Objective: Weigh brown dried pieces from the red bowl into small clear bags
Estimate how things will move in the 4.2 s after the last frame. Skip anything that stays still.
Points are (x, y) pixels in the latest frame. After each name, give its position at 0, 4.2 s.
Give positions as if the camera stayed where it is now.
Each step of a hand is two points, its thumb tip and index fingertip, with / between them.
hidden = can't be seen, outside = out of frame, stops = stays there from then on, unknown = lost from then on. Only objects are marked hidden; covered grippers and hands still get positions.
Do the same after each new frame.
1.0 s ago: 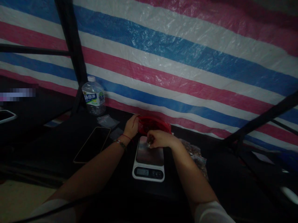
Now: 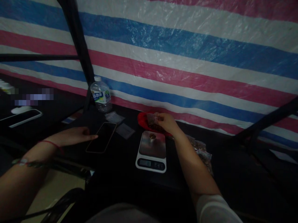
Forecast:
left hand: (104, 124)/(103, 126) (96, 144)/(94, 132)

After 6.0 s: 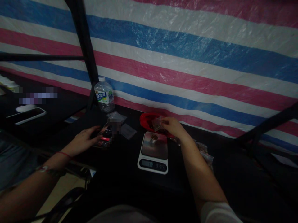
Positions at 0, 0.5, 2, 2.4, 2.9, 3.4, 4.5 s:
left hand: (103, 136)/(101, 127) (109, 139)/(108, 128) (114, 140)/(114, 128) (129, 131)/(129, 120) (154, 127)/(156, 118) (153, 127)/(151, 115) (116, 132)/(121, 122)
right hand: (162, 124)/(157, 124) (162, 124)/(158, 125) (161, 125)/(157, 125) (160, 123)/(156, 121) (153, 122)/(151, 122) (154, 122)/(153, 123) (158, 124)/(155, 126)

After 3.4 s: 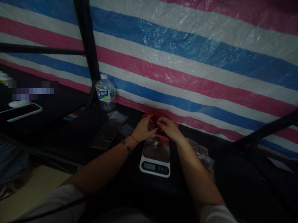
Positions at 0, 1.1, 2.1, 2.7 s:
left hand: (156, 129)/(154, 116) (119, 133)/(123, 122) (102, 140)/(110, 132) (93, 146)/(105, 138)

